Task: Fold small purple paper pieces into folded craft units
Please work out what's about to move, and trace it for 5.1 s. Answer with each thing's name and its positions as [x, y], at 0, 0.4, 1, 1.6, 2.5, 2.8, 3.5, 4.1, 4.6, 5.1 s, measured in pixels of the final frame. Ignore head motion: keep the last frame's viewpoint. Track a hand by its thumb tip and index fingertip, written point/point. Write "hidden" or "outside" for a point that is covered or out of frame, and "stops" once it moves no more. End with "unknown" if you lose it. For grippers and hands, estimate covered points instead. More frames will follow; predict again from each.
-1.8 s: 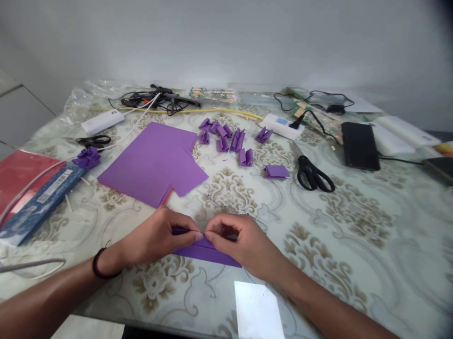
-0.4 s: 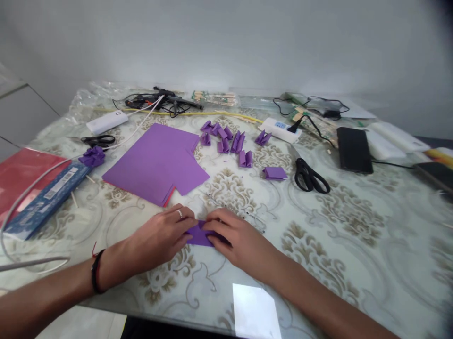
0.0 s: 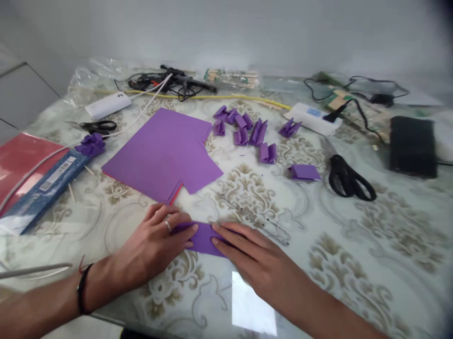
folded purple paper strip: [202, 238] [208, 240] [203, 239] [205, 240] [207, 237] [208, 238] [204, 239] [208, 241] [212, 241] [212, 241]
left hand: [188, 236]/[199, 230] [182, 250]/[203, 242] [170, 261]/[192, 244] [176, 261]/[196, 246] [178, 261]/[198, 245] [179, 262]/[198, 245] [176, 259]/[198, 245] [173, 258]/[196, 245] [173, 258]/[196, 245] [195, 255]/[207, 251]
right hand: [233, 252]/[213, 241] [241, 263]/[213, 247] [243, 264]/[211, 251] [243, 268]/[213, 253] [224, 273]/[205, 250] [224, 275]/[205, 249] [214, 265]/[200, 249] [243, 269]/[222, 251] [278, 272]/[248, 257] [237, 276]/[219, 252]

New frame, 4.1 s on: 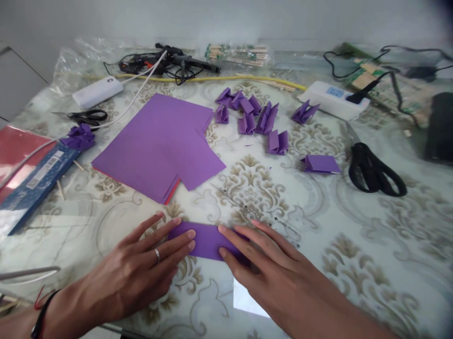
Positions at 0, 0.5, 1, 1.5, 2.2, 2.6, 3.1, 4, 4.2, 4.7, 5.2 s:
folded purple paper strip: [207, 241] [212, 242] [212, 242] [208, 243] [204, 242] [208, 243] [211, 245] [215, 253] [217, 262] [206, 243] [221, 262]
left hand: [169, 260]/[194, 247] [169, 261]/[193, 247] [192, 258]/[206, 254] [178, 259]/[203, 242] [184, 254]/[205, 239] [162, 252]/[184, 238] [188, 243]/[194, 237] [212, 237]/[217, 248] [214, 245]/[218, 257] [199, 225]/[196, 237] [217, 247]/[218, 256]
right hand: [246, 271]/[222, 252] [285, 277]/[252, 259] [238, 279]/[219, 253] [236, 274]/[214, 244] [227, 263]/[206, 239] [272, 268]/[230, 248] [259, 261]/[241, 255] [224, 245]/[223, 253] [225, 253]/[226, 262] [248, 239]/[252, 248] [237, 247]/[234, 248]

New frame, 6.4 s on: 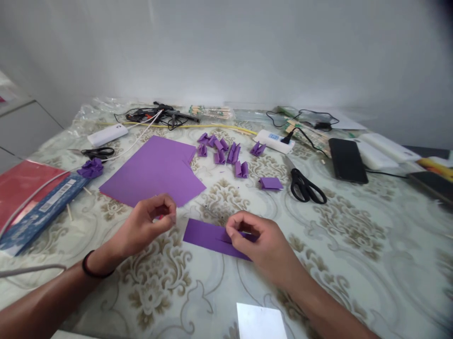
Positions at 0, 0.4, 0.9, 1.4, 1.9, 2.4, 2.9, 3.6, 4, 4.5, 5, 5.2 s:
folded purple paper strip: [218, 239] [204, 255] [191, 239] [199, 227] [202, 237] [204, 240] [205, 239] [204, 243] [205, 250] [202, 247] [201, 257] [202, 257]
left hand: [175, 216]/[174, 220] [202, 246]/[204, 249] [185, 227]/[184, 234] [188, 219]/[186, 223] [197, 236]/[196, 225] [197, 234]/[190, 248] [196, 234]/[192, 246] [198, 238]/[194, 240] [199, 240]/[195, 242] [199, 239]/[200, 251] [199, 245]/[199, 239] [199, 241]/[198, 232]
right hand: [227, 231]/[228, 238] [212, 246]/[213, 253] [227, 240]/[227, 244] [223, 226]/[222, 215] [210, 232]/[213, 227] [210, 234]/[221, 250] [210, 235]/[218, 249] [210, 237]/[214, 240] [213, 240]/[218, 244] [213, 236]/[214, 224] [210, 242]/[211, 238] [211, 240]/[211, 219]

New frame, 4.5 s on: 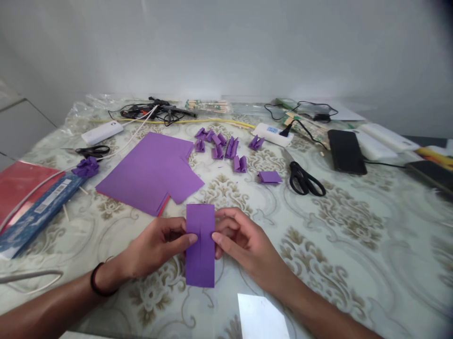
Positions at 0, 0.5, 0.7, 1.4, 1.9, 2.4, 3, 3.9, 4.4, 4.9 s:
folded purple paper strip: [200, 244] [200, 254] [201, 253] [200, 267] [197, 270] [200, 256] [191, 251] [195, 260] [193, 262] [188, 262]
left hand: [198, 236]/[199, 248] [198, 241]/[197, 236] [197, 237]/[196, 229] [192, 230]/[191, 232] [198, 243]/[195, 242] [200, 239]/[193, 237] [201, 239]/[198, 250] [204, 247]/[183, 265] [203, 251]/[179, 261] [201, 246]/[174, 256]
right hand: [211, 232]/[212, 220] [208, 238]/[209, 234] [210, 236]/[209, 215] [213, 237]/[202, 230] [210, 241]/[203, 242] [205, 238]/[215, 254] [202, 242]/[212, 256] [204, 240]/[212, 256] [204, 240]/[214, 256] [203, 241]/[213, 259]

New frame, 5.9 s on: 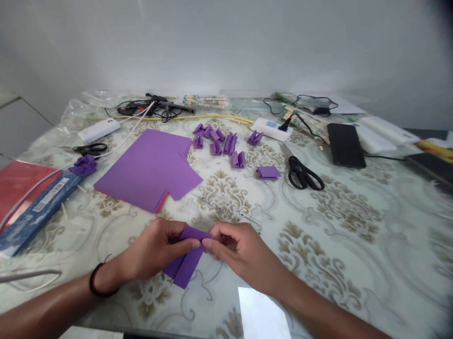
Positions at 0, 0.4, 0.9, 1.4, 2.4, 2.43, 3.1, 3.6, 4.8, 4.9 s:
folded purple paper strip: [188, 255] [189, 248] [188, 248] [190, 262] [192, 274] [192, 274] [191, 255] [186, 253] [190, 236] [190, 236]
left hand: [199, 241]/[187, 255] [199, 240]/[192, 254] [201, 241]/[190, 260] [203, 258]/[177, 267] [206, 272]/[182, 278] [206, 272]/[182, 277] [203, 248]/[176, 258] [198, 245]/[182, 257] [195, 213]/[204, 215] [194, 211]/[202, 214]
right hand: [200, 240]/[214, 256] [200, 243]/[213, 257] [206, 233]/[220, 257] [207, 242]/[221, 260] [201, 252]/[204, 262] [201, 253]/[203, 262] [205, 233]/[207, 245] [203, 236]/[220, 256] [204, 260]/[187, 255] [205, 261]/[187, 253]

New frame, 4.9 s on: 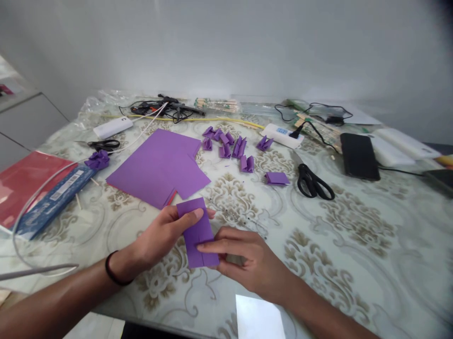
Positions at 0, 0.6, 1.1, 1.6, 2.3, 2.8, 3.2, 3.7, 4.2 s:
folded purple paper strip: [197, 234] [203, 237] [211, 235] [208, 234] [210, 242] [206, 237] [204, 234] [206, 234] [211, 233]
left hand: [203, 210]/[210, 213] [210, 217]/[215, 232] [211, 231]/[212, 240] [212, 233]/[206, 242] [214, 242]/[196, 251] [213, 232]/[197, 250] [212, 235]/[209, 247] [215, 233]/[212, 250] [210, 227]/[194, 248]
right hand: [211, 259]/[194, 250] [209, 258]/[199, 246] [219, 240]/[221, 244] [219, 233]/[217, 230] [219, 230]/[226, 247] [217, 233]/[234, 254] [216, 232]/[227, 255] [213, 237]/[224, 254] [220, 227]/[232, 244]

